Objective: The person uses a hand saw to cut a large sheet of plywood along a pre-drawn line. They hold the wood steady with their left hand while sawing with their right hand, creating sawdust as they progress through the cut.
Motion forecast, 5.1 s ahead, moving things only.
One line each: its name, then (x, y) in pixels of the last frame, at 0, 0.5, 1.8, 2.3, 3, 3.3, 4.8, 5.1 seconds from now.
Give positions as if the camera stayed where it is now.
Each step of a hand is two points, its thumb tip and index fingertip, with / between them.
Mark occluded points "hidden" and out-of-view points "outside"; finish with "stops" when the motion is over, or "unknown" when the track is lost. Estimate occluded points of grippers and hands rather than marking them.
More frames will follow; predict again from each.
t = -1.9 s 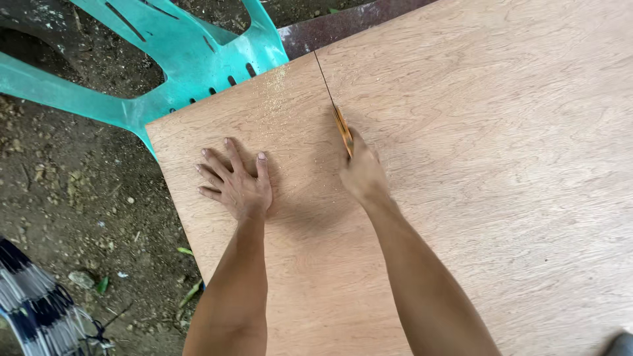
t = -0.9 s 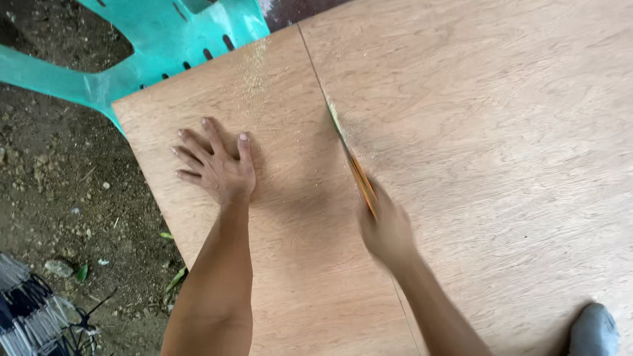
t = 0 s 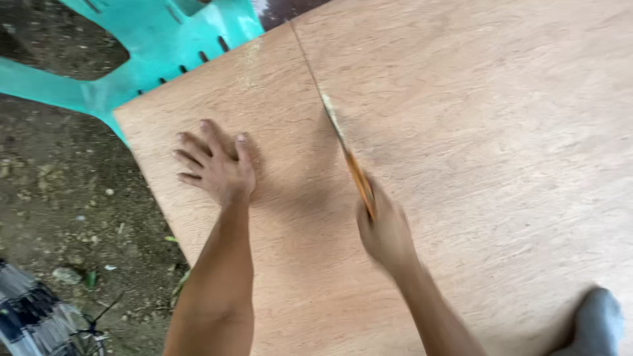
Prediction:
hand saw with orange and black handle: (355, 170) (339, 130) (357, 177) (333, 124) (383, 226) (343, 146) (353, 161) (353, 161)
right hand: (364, 206)/(368, 178) (349, 172)/(355, 144) (368, 219)/(373, 190) (342, 162)/(349, 141) (388, 261)/(392, 228) (353, 175)/(352, 144) (404, 187)/(414, 163) (494, 212)/(523, 195)

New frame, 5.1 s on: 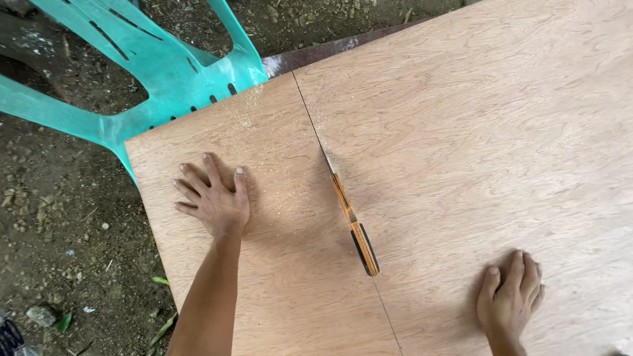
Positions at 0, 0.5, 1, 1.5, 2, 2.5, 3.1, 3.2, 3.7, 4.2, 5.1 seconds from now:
hand saw with orange and black handle: (343, 198) (343, 198) (343, 198) (343, 198) (343, 198) (343, 198) (343, 198) (343, 198) (343, 198) (344, 202) (363, 256)
left hand: (241, 169)/(206, 155) (233, 171)/(197, 158) (231, 171)/(196, 157) (235, 169)/(201, 156) (230, 167)/(200, 153) (167, 342)/(135, 337) (211, 308)/(165, 312) (211, 307)/(160, 311) (300, 250)/(263, 193) (299, 241)/(262, 180) (309, 246)/(261, 184)
right hand: (492, 264)/(521, 247) (486, 271)/(515, 255) (482, 271)/(510, 255) (487, 267)/(515, 251) (488, 265)/(516, 249) (487, 264)/(515, 247) (488, 263)/(516, 246) (488, 263)/(517, 246) (482, 258)/(511, 240) (347, 233)/(362, 204) (362, 277)/(371, 246)

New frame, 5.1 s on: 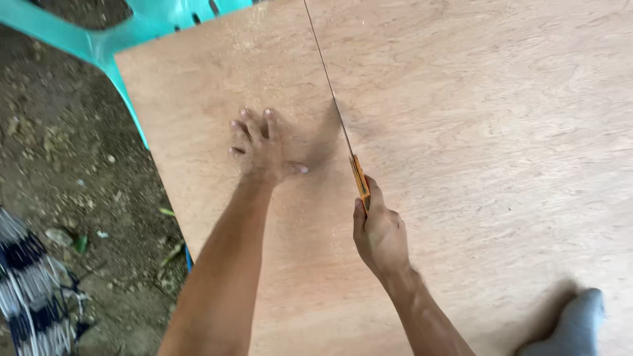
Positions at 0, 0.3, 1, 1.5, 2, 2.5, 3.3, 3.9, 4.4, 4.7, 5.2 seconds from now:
hand saw with orange and black handle: (359, 174) (393, 229) (397, 261) (360, 166) (337, 109) (355, 161) (337, 112) (340, 116) (335, 107) (386, 238) (356, 168)
right hand: (357, 197)/(367, 171) (394, 258)/(405, 226) (396, 279)/(408, 248) (361, 199)/(370, 174) (338, 135)/(346, 116) (355, 186)/(365, 165) (339, 139)/(346, 121) (342, 147)/(351, 132) (336, 138)/(344, 115) (385, 258)/(396, 232) (359, 199)/(368, 179)

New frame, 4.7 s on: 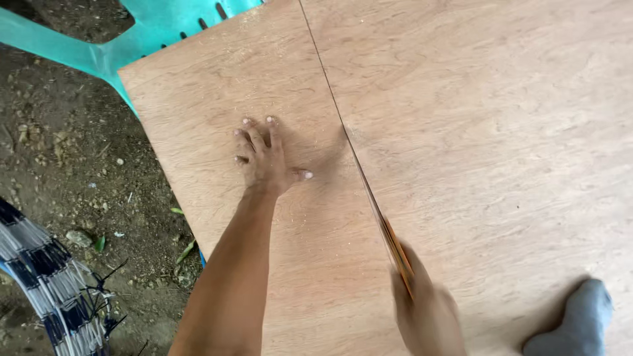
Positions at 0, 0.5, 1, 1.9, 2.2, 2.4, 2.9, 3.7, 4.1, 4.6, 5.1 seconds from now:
hand saw with orange and black handle: (392, 240) (360, 169) (339, 119) (402, 263) (344, 131) (398, 258) (372, 204) (404, 286) (371, 197) (350, 152) (342, 133)
right hand: (391, 259)/(402, 232) (365, 200)/(373, 180) (341, 144)/(347, 120) (394, 271)/(405, 241) (345, 158)/(354, 138) (393, 275)/(405, 248) (373, 231)/(383, 206) (399, 292)/(411, 263) (374, 228)/(381, 204) (355, 182)/(361, 163) (343, 158)/(351, 136)

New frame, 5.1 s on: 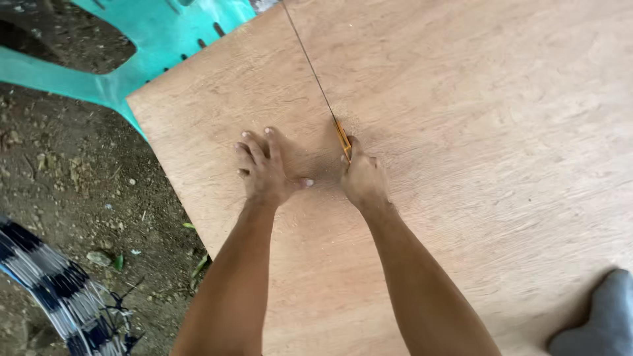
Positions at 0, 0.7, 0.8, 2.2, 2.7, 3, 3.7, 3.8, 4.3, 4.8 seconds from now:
hand saw with orange and black handle: (343, 137) (348, 149) (348, 149) (348, 149) (348, 149) (348, 149) (348, 149) (348, 149) (351, 141) (377, 191)
left hand: (315, 187)/(265, 130) (309, 180)/(265, 123) (308, 180)/(264, 122) (257, 230)/(217, 193) (245, 267)/(192, 250) (247, 266)/(196, 247) (243, 260)/(195, 242) (245, 258)/(197, 239) (296, 186)/(265, 155) (312, 138)/(280, 113)
right hand: (346, 162)/(353, 140) (477, 324)/(479, 293) (494, 317)/(496, 288) (502, 323)/(506, 294) outside outside outside/(404, 348) (399, 319)/(403, 289) (355, 174)/(371, 141) (384, 225)/(390, 196)

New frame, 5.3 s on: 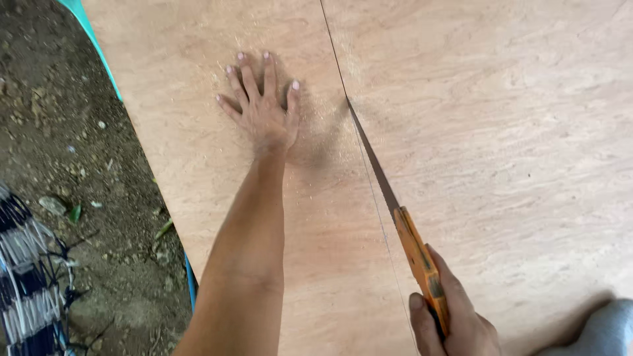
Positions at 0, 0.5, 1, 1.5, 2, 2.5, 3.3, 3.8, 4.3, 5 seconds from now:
hand saw with orange and black handle: (409, 237) (370, 147) (351, 108) (339, 75) (366, 150) (390, 214) (340, 78) (366, 152) (394, 240) (352, 112)
left hand: (297, 81)/(269, 50) (297, 85)/(267, 54) (296, 87)/(267, 57) (295, 87)/(267, 58) (294, 90)/(266, 63) (295, 92)/(268, 63) (296, 93)/(268, 65) stops
right hand: (421, 288)/(440, 243) (376, 196)/(385, 157) (357, 156)/(367, 125) (343, 118)/(351, 85) (365, 182)/(376, 144) (387, 246)/(401, 207) (346, 127)/(356, 95) (366, 182)/(377, 147) (382, 231)/(390, 198) (348, 137)/(358, 106)

